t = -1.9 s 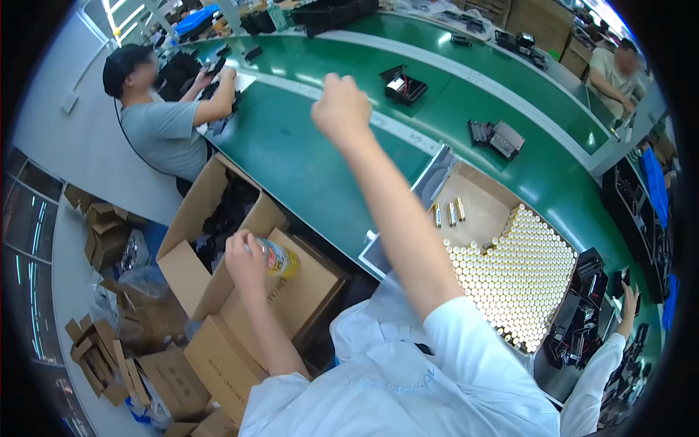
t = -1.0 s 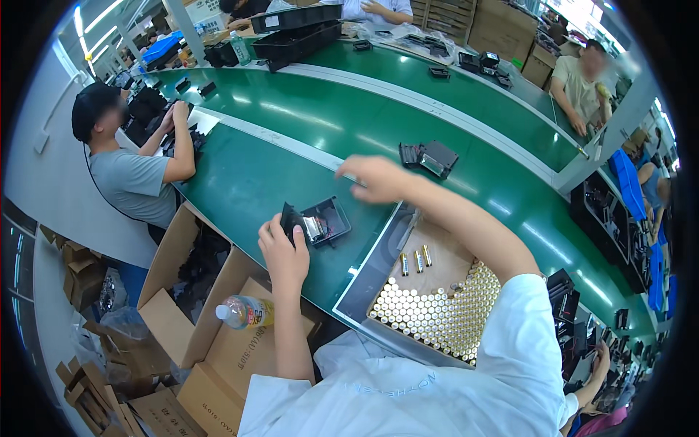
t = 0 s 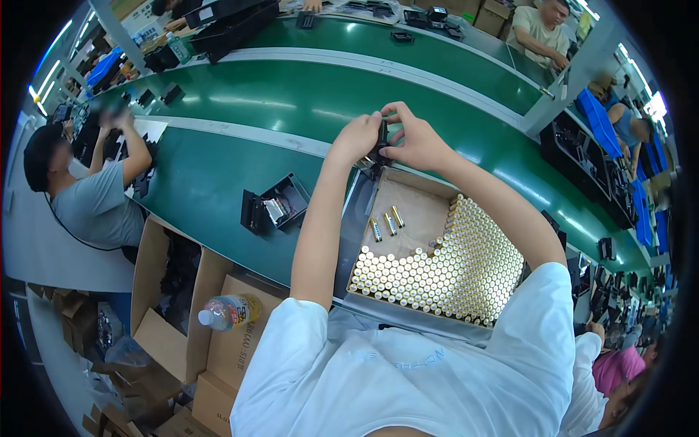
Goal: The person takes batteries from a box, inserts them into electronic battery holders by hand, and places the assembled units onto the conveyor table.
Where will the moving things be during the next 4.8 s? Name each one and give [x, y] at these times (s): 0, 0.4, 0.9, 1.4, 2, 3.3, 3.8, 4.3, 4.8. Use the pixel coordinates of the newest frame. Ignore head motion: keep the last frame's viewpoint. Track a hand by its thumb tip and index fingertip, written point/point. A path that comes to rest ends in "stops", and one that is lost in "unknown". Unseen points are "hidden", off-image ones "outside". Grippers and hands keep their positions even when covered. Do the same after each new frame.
black battery holder unit: [378, 144] [398, 146] [399, 152] [390, 137] [392, 141] [391, 128] [390, 130] [370, 131] [363, 139]
bunch of gold batteries: [388, 223] [384, 223] [385, 220] [396, 113] [401, 125] [399, 120] [391, 122] hidden hidden
left hand: [381, 118]/[368, 118] [409, 140]/[383, 135] [395, 147]/[386, 134] [370, 121]/[373, 117] [387, 113]/[385, 112] [401, 134]/[380, 97] [397, 131]/[378, 98] [379, 121]/[365, 100] [347, 111]/[337, 102]
right hand: [389, 154]/[385, 114] [399, 227]/[415, 221] [384, 232]/[401, 225] [395, 122]/[407, 132] [397, 133]/[405, 143] [395, 111]/[406, 113] [400, 111]/[410, 132] [386, 135]/[383, 120] [394, 124]/[388, 112]

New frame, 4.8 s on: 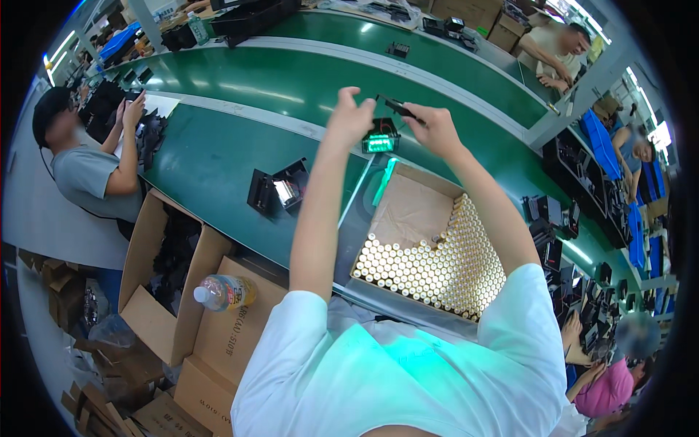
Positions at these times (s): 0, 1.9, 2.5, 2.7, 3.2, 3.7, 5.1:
black battery holder unit: [278, 188] [372, 152] [373, 143] [376, 147] [367, 131] [376, 102] [228, 66]
black battery holder unit: [383, 130] [318, 86] stops
black battery holder unit: hidden [489, 165] [489, 165] [489, 165] [489, 165] [430, 137] [404, 116]
gold battery: hidden hidden [425, 244] [399, 153] hidden hidden hidden
left hand: [367, 104]/[358, 95] [362, 128]/[354, 122] [376, 144]/[362, 121] [374, 143]/[363, 123] [364, 123]/[356, 104] [368, 91]/[362, 68] [407, 100]/[402, 94]
right hand: [410, 122]/[406, 110] [375, 149]/[372, 143] [431, 239]/[426, 238] [407, 158]/[400, 156] [373, 139]/[378, 136] [420, 146]/[407, 121] [416, 116]/[420, 128]

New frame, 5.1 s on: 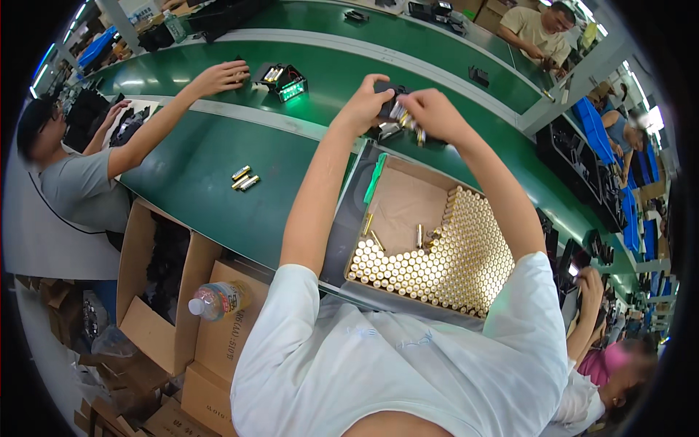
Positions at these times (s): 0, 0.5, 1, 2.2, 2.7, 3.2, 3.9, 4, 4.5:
black battery holder unit: [391, 109] [375, 108] [372, 100] [369, 104] [372, 104] [374, 110] [374, 103] stops
black battery holder unit: [543, 196] [543, 196] [543, 196] [543, 196] [543, 196] [317, 57] [314, 62] [317, 71] [367, 80]
bunch of gold batteries: [411, 122] [391, 116] [384, 100] [378, 102] [379, 98] hidden hidden hidden hidden
bunch of gold batteries: hidden [428, 237] [428, 237] [428, 237] [428, 237] [428, 237] [428, 231] [428, 239] [394, 125]
left hand: [392, 90]/[387, 84] [376, 85]/[365, 80] [379, 91]/[365, 76] [365, 88]/[357, 80] [368, 95]/[359, 81] [314, 62]/[295, 71] [299, 76]/[293, 77] [290, 75]/[285, 72] [291, 76]/[288, 72]
right hand: [403, 107]/[407, 119] [385, 108]/[384, 101] [384, 107]/[378, 85] [378, 94]/[391, 109] [383, 114]/[386, 114] [409, 107]/[416, 107] [415, 232]/[431, 223] [415, 239]/[429, 230] [372, 115]/[381, 119]

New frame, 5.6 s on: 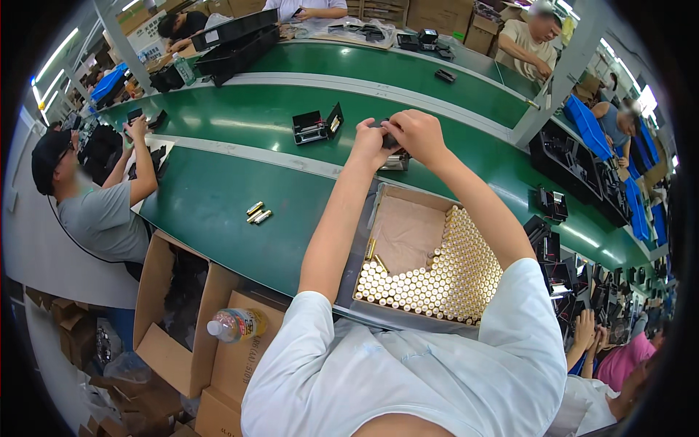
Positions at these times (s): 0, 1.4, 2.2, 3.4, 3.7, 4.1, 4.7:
black battery holder unit: [390, 144] [399, 126] [377, 134] [305, 157] [310, 138] stops
black battery holder unit: [552, 203] [552, 203] [552, 203] [552, 203] [552, 203] [552, 203] [455, 139]
bunch of gold batteries: [259, 213] [259, 213] [259, 213] [259, 213] [251, 219] [251, 211] [431, 98]
bunch of gold batteries: hidden [407, 135] [378, 134] hidden hidden hidden hidden
left hand: [385, 127]/[373, 121] [401, 145]/[379, 111] [372, 132]/[359, 113] [348, 132]/[338, 118] [346, 134]/[339, 117] [342, 142]/[341, 130] [380, 144]/[385, 127]
right hand: [391, 124]/[396, 125] [394, 134]/[402, 139] [381, 122]/[378, 128] [315, 150]/[313, 143] [258, 221]/[255, 210] [252, 222]/[257, 221] [420, 91]/[414, 98]

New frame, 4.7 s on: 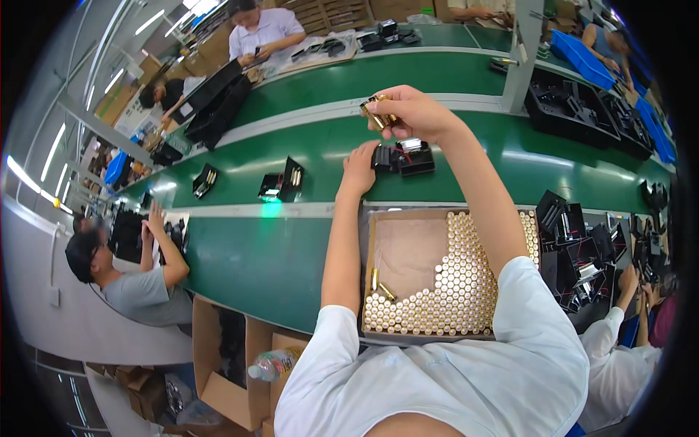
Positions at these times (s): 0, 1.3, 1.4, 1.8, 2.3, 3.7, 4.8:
black battery holder unit: [402, 158] [380, 158] [382, 158] [378, 158] [373, 153] [374, 152] [360, 156]
bunch of gold batteries: [378, 113] [382, 133] [382, 135] [378, 128] [377, 138] [383, 149] hidden
left hand: [369, 160]/[369, 142] [358, 126]/[376, 130] [358, 124]/[377, 129] [364, 128]/[366, 130] [365, 129]/[360, 128] [383, 145]/[364, 128] [364, 146]/[351, 132]
right hand: [365, 109]/[363, 118] [391, 133]/[379, 132] [391, 135]/[378, 133] [384, 129]/[383, 135] [383, 147]/[391, 155] [378, 132]/[384, 129] [377, 162]/[382, 158]

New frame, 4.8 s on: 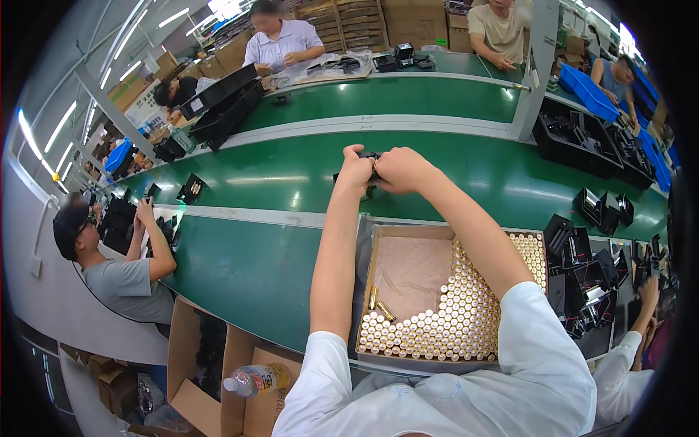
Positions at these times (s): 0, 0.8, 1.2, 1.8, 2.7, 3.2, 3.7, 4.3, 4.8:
black battery holder unit: [369, 170] [261, 200] stops
black battery holder unit: hidden [403, 175] [403, 175] [403, 175] [403, 175] [403, 175] [403, 175] [376, 165] [357, 168]
bunch of gold batteries: [379, 305] [379, 305] [379, 305] [379, 305] [380, 288] [383, 280] [397, 277] [447, 276] [397, 155]
left hand: [373, 162]/[361, 147] [445, 217]/[448, 157] [462, 234]/[458, 179] [207, 158]/[217, 132] [317, 149]/[330, 143] [390, 148]/[397, 144] [374, 171]/[372, 165] [370, 144]/[368, 148] [370, 134]/[373, 128]
right hand: [385, 179]/[390, 176] [401, 220]/[409, 211] [411, 231]/[422, 217] [392, 298]/[408, 290] [382, 293]/[399, 286] [381, 289]/[396, 284] [386, 276]/[395, 282] [448, 288]/[445, 285] [401, 149]/[413, 157]

